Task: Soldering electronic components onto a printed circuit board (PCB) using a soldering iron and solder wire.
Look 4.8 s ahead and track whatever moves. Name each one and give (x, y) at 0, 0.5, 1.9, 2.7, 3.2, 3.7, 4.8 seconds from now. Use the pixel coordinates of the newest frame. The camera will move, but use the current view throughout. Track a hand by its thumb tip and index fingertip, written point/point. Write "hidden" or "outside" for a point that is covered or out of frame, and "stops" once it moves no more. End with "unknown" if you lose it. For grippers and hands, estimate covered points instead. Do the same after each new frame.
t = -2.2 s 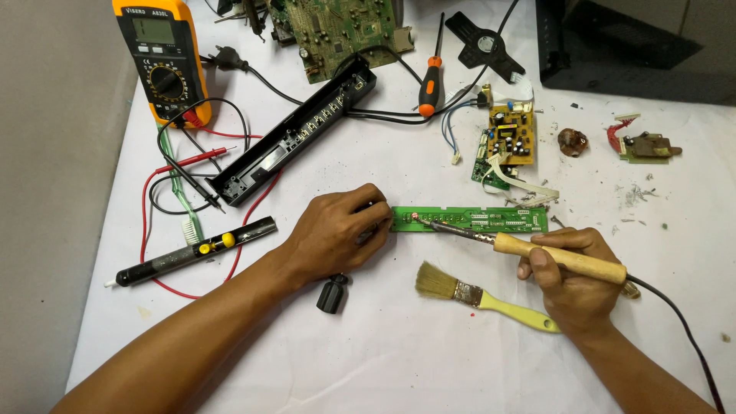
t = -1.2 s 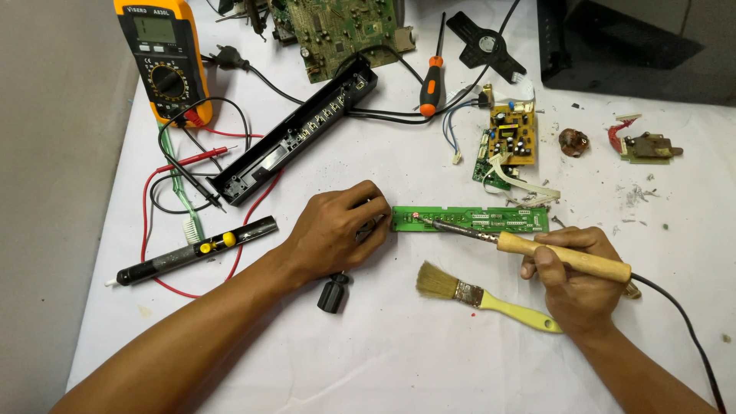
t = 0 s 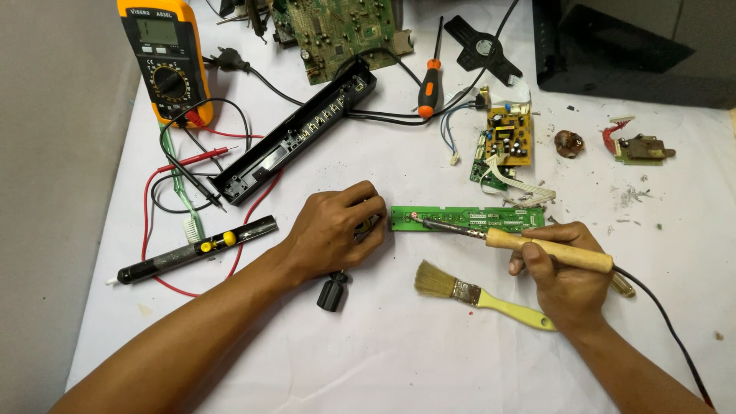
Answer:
soldering iron with wooden handle: (508, 241) (508, 242) (510, 240) (510, 241) (513, 239) (523, 231) (696, 185)
yellow and blue solder wire spool: (363, 228) (365, 229) (366, 231) (369, 233) (368, 230) (349, 201) (345, 186)
left hand: (380, 219)/(381, 216) (379, 220)/(381, 219) (384, 219)/(382, 218) (384, 216)/(382, 221) (384, 217)/(383, 218) (383, 199)/(387, 191) (371, 187)/(366, 177)
right hand: (528, 242)/(533, 236) (527, 243)/(531, 237) (531, 243)/(535, 235) (530, 242)/(533, 236) (534, 240)/(537, 234) (549, 229)/(545, 229) outside/(735, 194)

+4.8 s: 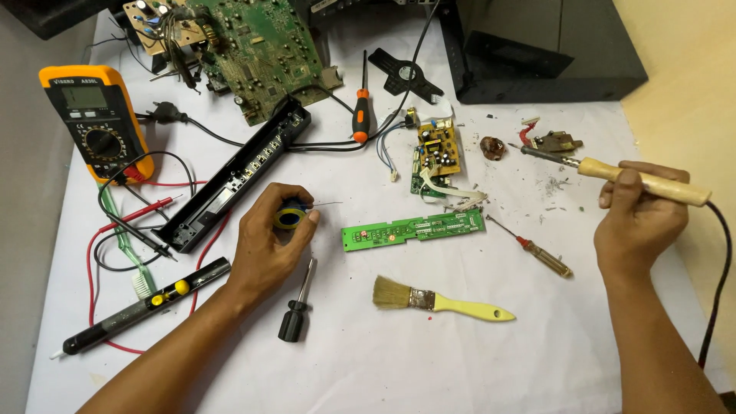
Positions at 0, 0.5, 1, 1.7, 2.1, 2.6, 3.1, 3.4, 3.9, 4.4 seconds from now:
soldering iron with wooden handle: (598, 169) (567, 173) (563, 171) (570, 170) (567, 195) (455, 240) (449, 242) stops
yellow and blue solder wire spool: (290, 216) (290, 220) (291, 219) (294, 222) (293, 234) (304, 238) stops
left hand: (314, 214)/(309, 205) (309, 215)/(312, 210) (313, 213)/(313, 209) (315, 217)/(316, 214) (309, 235)/(314, 227) (320, 240)/(324, 234) stops
right hand: (635, 166)/(629, 172) (585, 176)/(595, 171) (579, 177)/(589, 171) (590, 172)/(596, 171) (606, 203)/(595, 193) (473, 238)/(475, 233) (466, 242)/(468, 235) stops

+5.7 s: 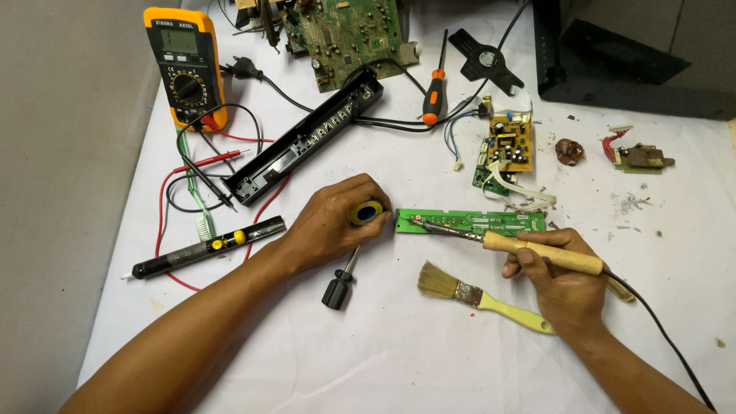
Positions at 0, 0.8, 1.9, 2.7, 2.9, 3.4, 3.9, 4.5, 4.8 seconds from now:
soldering iron with wooden handle: (504, 244) (503, 244) (506, 243) (505, 244) (507, 242) (561, 227) (717, 197) outside (733, 193)
yellow and blue solder wire spool: (366, 212) (368, 214) (369, 214) (369, 213) (367, 210) (358, 197) (353, 189) (342, 168) (342, 168)
left hand: (382, 216)/(388, 210) (385, 217)/(390, 210) (387, 216)/(389, 211) (387, 216)/(390, 211) (388, 215)/(389, 209) (378, 194)/(378, 190) (375, 189)/(371, 183) (395, 232)/(396, 206) unknown
right hand: (522, 249)/(525, 240) (522, 249)/(526, 240) (526, 246)/(528, 239) (524, 248)/(527, 239) (527, 245)/(529, 239) (601, 228)/(589, 230) outside/(728, 203) outside outside

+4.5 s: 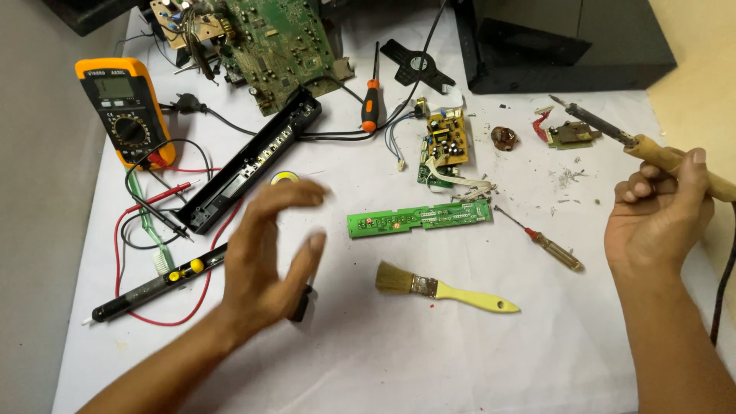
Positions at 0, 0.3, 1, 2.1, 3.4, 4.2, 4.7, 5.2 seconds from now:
soldering iron with wooden handle: (653, 153) (642, 154) (631, 153) (615, 160) (593, 178) (584, 187) (568, 197) (510, 231)
yellow and blue solder wire spool: (285, 181) (285, 181) (285, 181) (285, 181) (284, 188) (305, 195) (347, 197) (410, 263)
long narrow green circuit board: (420, 219) (420, 219) (420, 219) (379, 225) stops
right hand: (697, 152)/(663, 160) (684, 151)/(655, 163) (670, 156)/(646, 157) (654, 158)/(631, 170) (643, 168)/(613, 181) (637, 177)/(609, 189) (624, 190)/(596, 193) (468, 299)/(507, 270)

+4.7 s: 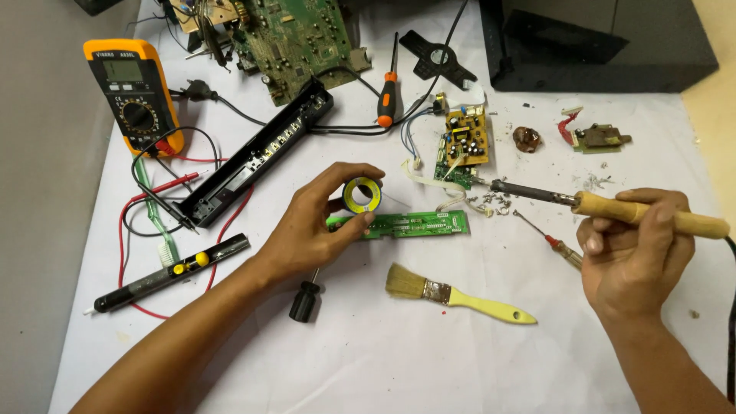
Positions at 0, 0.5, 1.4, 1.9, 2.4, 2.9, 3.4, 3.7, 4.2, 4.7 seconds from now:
soldering iron with wooden handle: (598, 206) (535, 239) (549, 234) (608, 223) (545, 222) (534, 221) (532, 229) (527, 228) stops
yellow and blue solder wire spool: (362, 195) (427, 269) (406, 292) (334, 202) (351, 217) (357, 215) (368, 226) stops
left hand: (371, 214)/(381, 178) (439, 288)/(444, 259) (443, 287)/(439, 296) (368, 195)/(364, 194) (382, 210)/(378, 205) (388, 211)/(388, 204) (398, 213)/(396, 209) (402, 216)/(398, 212) stops
right hand: (663, 201)/(629, 203) (484, 308)/(530, 280) (501, 292)/(543, 288) (658, 264)/(630, 220) (582, 221)/(567, 219) (577, 213)/(555, 214) (568, 225)/(558, 226) (563, 224)/(553, 225) (561, 222)/(550, 224) (558, 222)/(546, 224)

